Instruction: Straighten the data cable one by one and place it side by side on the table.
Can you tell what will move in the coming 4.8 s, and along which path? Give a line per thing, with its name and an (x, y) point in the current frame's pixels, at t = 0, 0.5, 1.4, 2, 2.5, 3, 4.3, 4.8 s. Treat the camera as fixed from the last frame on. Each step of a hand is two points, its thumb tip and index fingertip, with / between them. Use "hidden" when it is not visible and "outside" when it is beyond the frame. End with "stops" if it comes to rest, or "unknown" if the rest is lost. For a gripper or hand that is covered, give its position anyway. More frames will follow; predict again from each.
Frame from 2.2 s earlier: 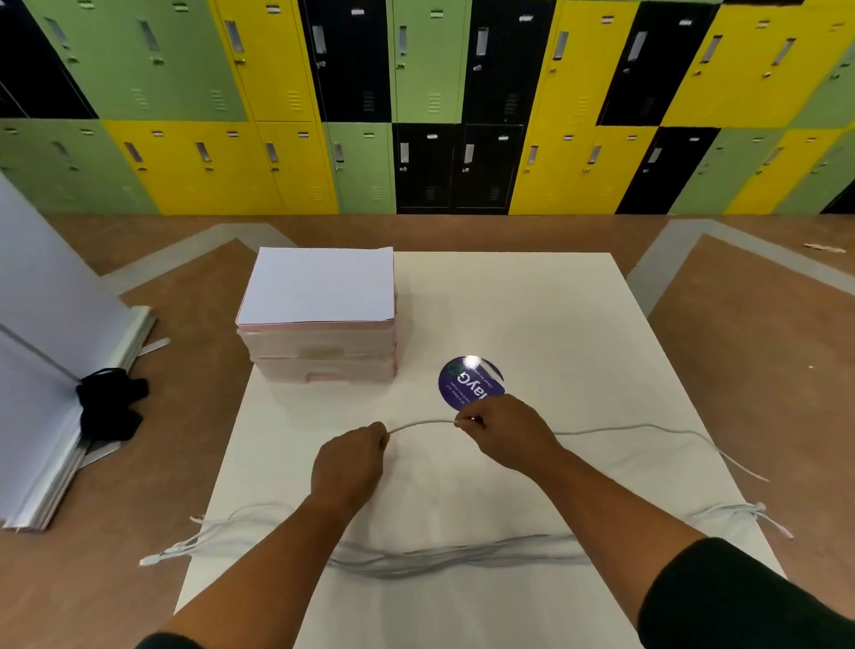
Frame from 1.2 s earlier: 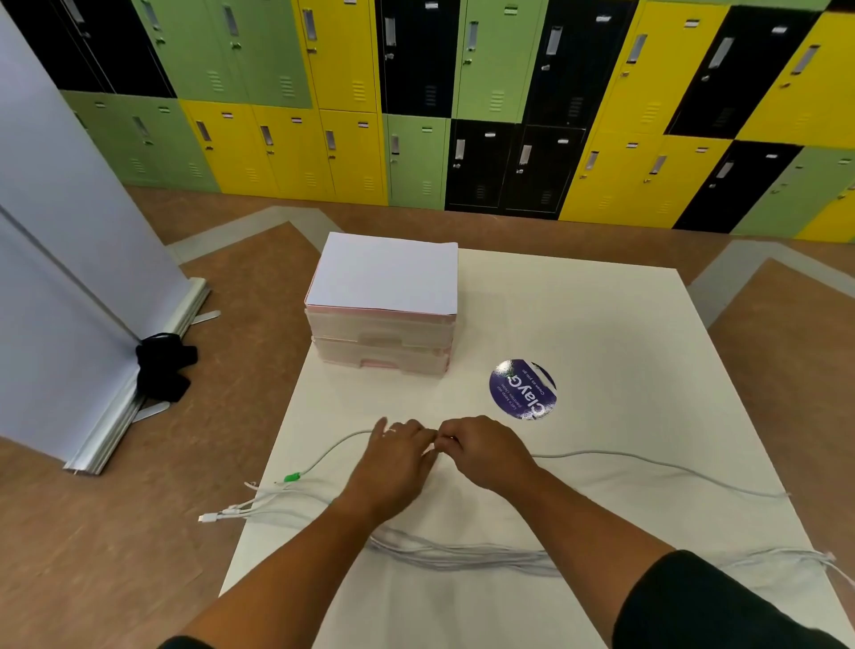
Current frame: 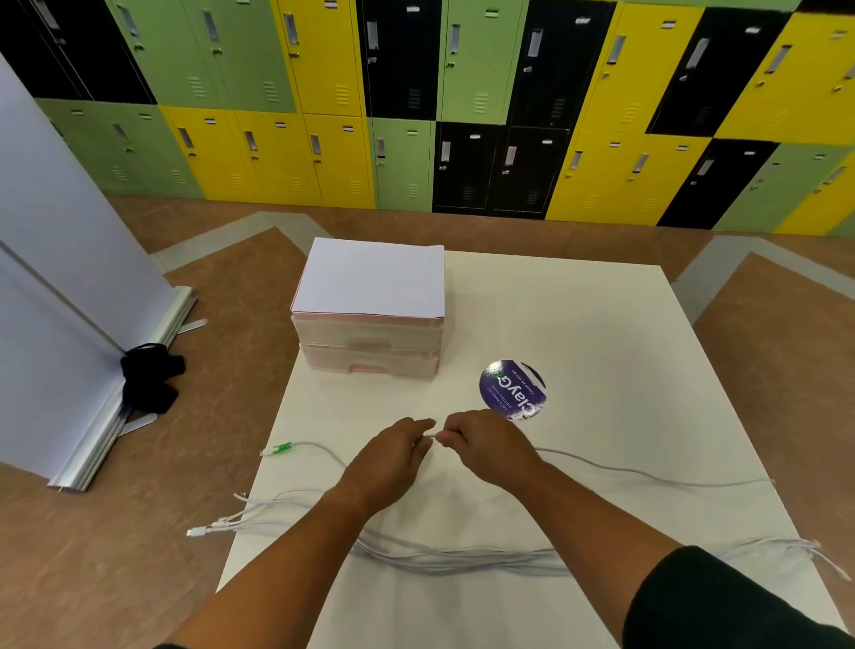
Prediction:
white data cable with green tag: (534, 450) (539, 439) (510, 437) (470, 436) (465, 431) (467, 436) (497, 428) (500, 424)
left hand: (427, 434)/(434, 421) (429, 432)/(424, 443) (450, 428)/(452, 433) (448, 433)/(447, 437) (437, 428)/(431, 442) (477, 434)/(482, 432) (493, 427)/(495, 434) (496, 420)/(495, 419)
right hand: (440, 430)/(452, 445) (457, 423)/(461, 431) (466, 426)/(463, 430) (474, 434)/(471, 440) (496, 429)/(496, 439) (478, 427)/(481, 438) (528, 416)/(540, 427) (540, 421)/(533, 436)

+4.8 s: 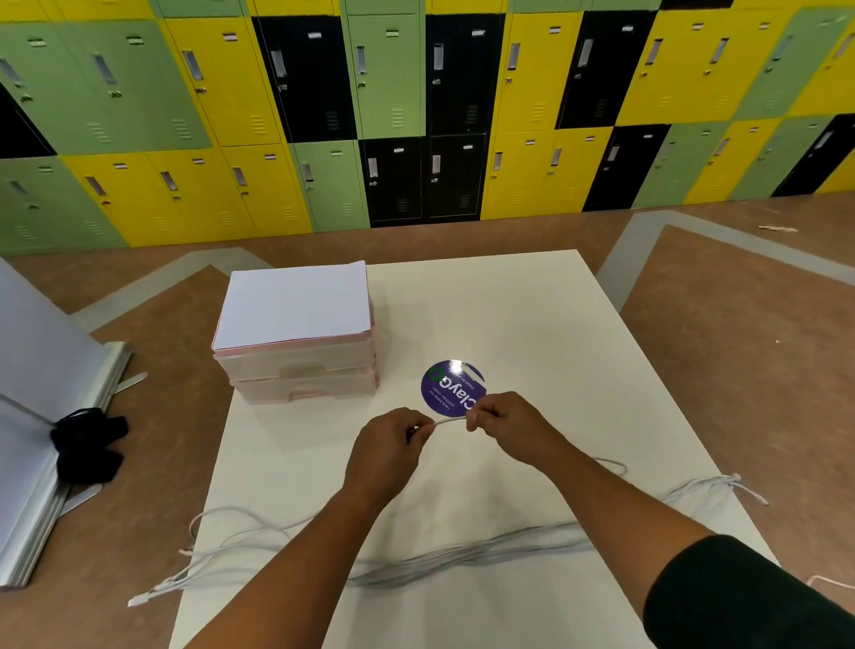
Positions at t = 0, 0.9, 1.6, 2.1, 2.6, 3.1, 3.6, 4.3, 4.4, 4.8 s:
white data cable with green tag: (434, 424) (445, 424) (450, 418) (473, 417) (470, 421) (496, 438) (515, 445) (563, 448) (559, 444) (572, 466)
left hand: (429, 421)/(429, 420) (443, 426)/(435, 433) (444, 420)/(438, 426) (471, 411)/(473, 412) (463, 418)/(460, 423) (488, 436)/(489, 446) (504, 445)/(509, 454) (561, 447)/(561, 459) (552, 442)/(557, 457) (569, 466)/(574, 481)
right hand: (472, 414)/(467, 429) (467, 419)/(469, 434) (484, 408)/(502, 435) (499, 420)/(493, 436) (525, 420)/(532, 440) (573, 406)/(621, 429) (645, 431)/(658, 447) (655, 467)/(647, 472) (676, 461)/(655, 464) (687, 449)/(679, 445)

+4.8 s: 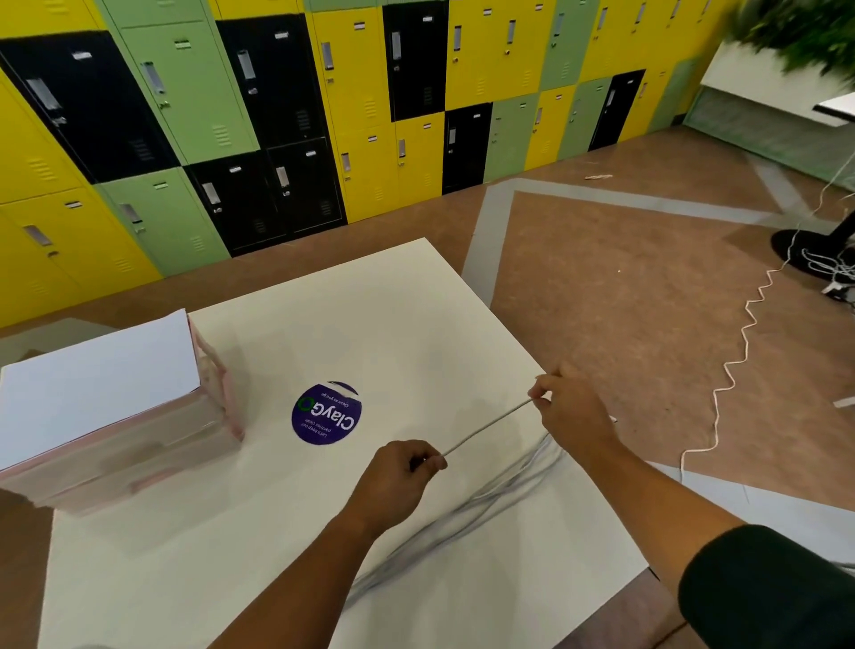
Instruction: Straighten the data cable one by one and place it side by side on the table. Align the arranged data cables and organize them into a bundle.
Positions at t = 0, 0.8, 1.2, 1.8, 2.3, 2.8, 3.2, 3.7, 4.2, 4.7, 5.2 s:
white data cable with green tag: (445, 454) (449, 460) (456, 482) (449, 489) (450, 501) (341, 576) (333, 577) (297, 589) hidden hidden hidden
bundle of white data cables: (390, 565) (390, 565) (416, 553) (421, 553) (435, 550) (433, 562) (432, 572) (415, 566) (395, 559) (386, 525) (361, 496)
left hand: (437, 456)/(446, 469) (446, 461)/(444, 479) (448, 482)/(458, 501) (447, 490)/(444, 504) (442, 499)/(451, 509) (428, 517)/(431, 524) (432, 515)/(429, 519) (402, 520)/(401, 514) (363, 581)/(360, 546) (323, 574)/(313, 567) (283, 547)/(273, 560)
right hand: (538, 400)/(531, 399) (546, 388)/(549, 381) (562, 392)/(553, 382) (565, 385)/(564, 389) (583, 393)/(586, 398) (580, 404)/(584, 413) (580, 401)/(589, 409) (551, 393)/(557, 388) (365, 548)/(374, 523) (371, 533)/(377, 531) (344, 530)/(335, 499)

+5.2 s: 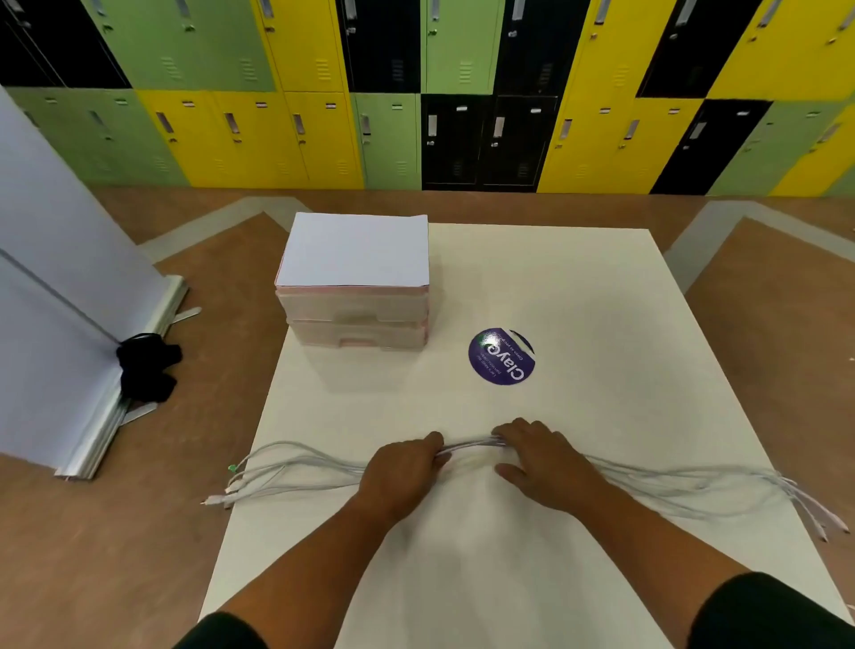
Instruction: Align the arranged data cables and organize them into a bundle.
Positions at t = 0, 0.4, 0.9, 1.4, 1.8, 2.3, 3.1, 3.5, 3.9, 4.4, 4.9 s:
bundle of white data cables: (470, 443) (472, 429) (485, 403) (482, 422) (483, 405) (481, 412) (471, 488) (474, 499) (474, 501) (474, 496) (475, 490)
left hand: (449, 447)/(434, 453) (469, 436)/(452, 440) (432, 416)/(414, 428) (417, 421)/(411, 428) (414, 421)/(412, 446) (346, 389)/(352, 392) (431, 374)/(436, 411) (445, 382)/(457, 415) (457, 384)/(464, 409) (442, 371)/(465, 390) (444, 372)/(469, 381)
right hand: (497, 463)/(493, 433) (469, 430)/(482, 437) (494, 416)/(493, 413) (426, 421)/(439, 421) (421, 395)/(441, 404) (437, 406)/(470, 422) (435, 359)/(433, 350) (424, 353)/(411, 375) (432, 350)/(422, 368) (442, 341)/(427, 353) (449, 333)/(432, 346)

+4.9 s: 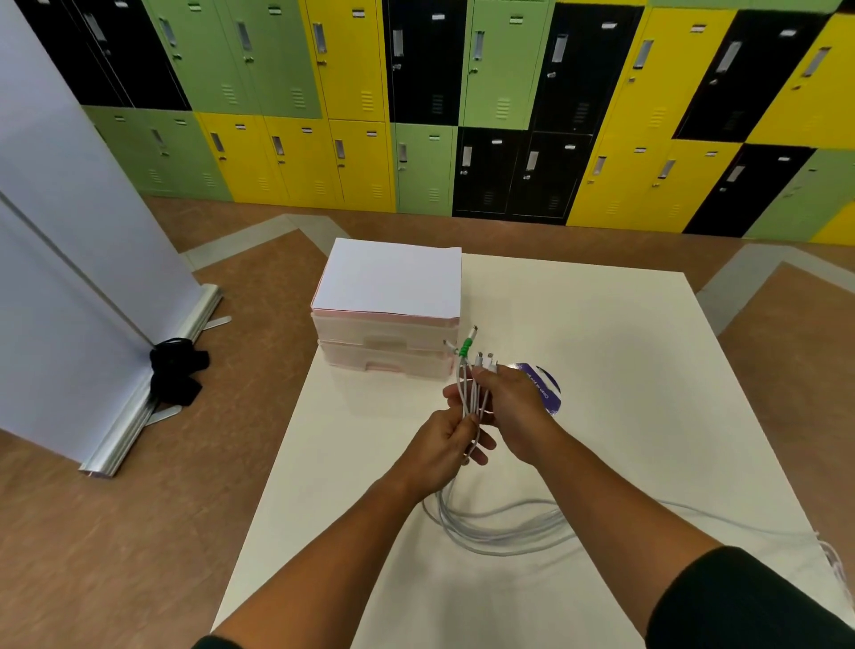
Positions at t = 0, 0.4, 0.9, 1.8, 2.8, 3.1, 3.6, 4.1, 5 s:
bundle of white data cables: (497, 534) (499, 534) (499, 536) (504, 540) (505, 549) (508, 547) (507, 547) (507, 546) (505, 537)
left hand: (472, 408)/(496, 419) (465, 412)/(491, 425) (468, 419)/(484, 425) (467, 417)/(488, 429) (479, 414)/(488, 408) (482, 409)/(494, 403) (497, 409)/(513, 408) (495, 406)/(508, 425) (499, 383)/(517, 406)
right hand: (479, 368)/(461, 380) (473, 362)/(461, 375) (475, 382)/(466, 373) (492, 363)/(484, 369) (507, 362)/(495, 349) (514, 372)/(504, 352) (517, 370)/(516, 360) (513, 354)/(513, 345) (515, 326)/(502, 306)

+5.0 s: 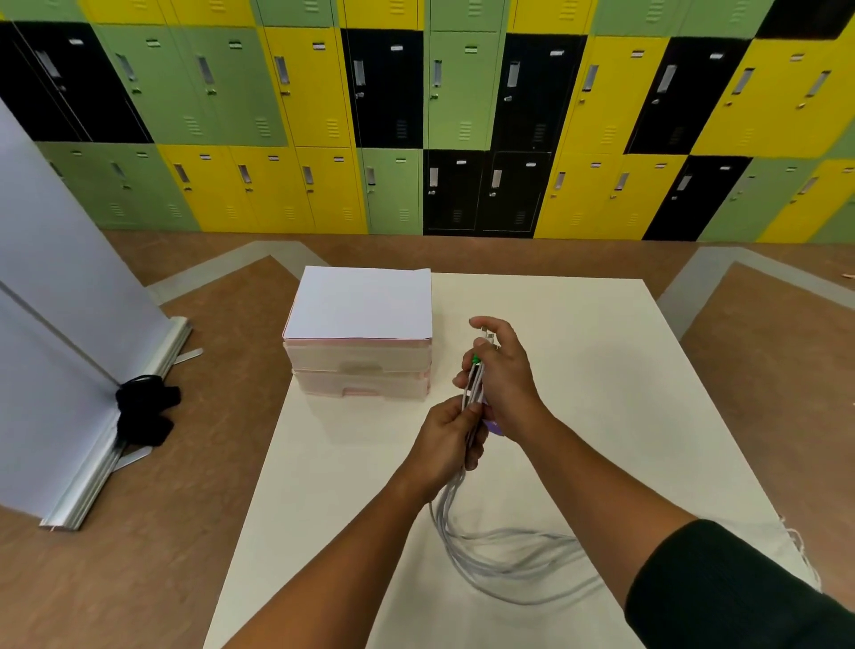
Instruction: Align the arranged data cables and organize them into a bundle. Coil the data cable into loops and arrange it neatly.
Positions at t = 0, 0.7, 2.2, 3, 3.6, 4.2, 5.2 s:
bundle of white data cables: (488, 555) (496, 543) (508, 521) (507, 517) (512, 504) (516, 500) (478, 360)
left hand: (473, 401)/(491, 423) (498, 372)/(503, 393) (497, 333)/(503, 333) (474, 334)/(490, 330) (477, 309)/(499, 324) (493, 315)/(516, 327) (317, 153)/(334, 172)
right hand: (484, 343)/(471, 325) (494, 339)/(482, 332) (486, 353)/(478, 378) (482, 353)/(469, 382) (490, 333)/(478, 356) (494, 327)/(475, 340) (496, 382)/(507, 408)

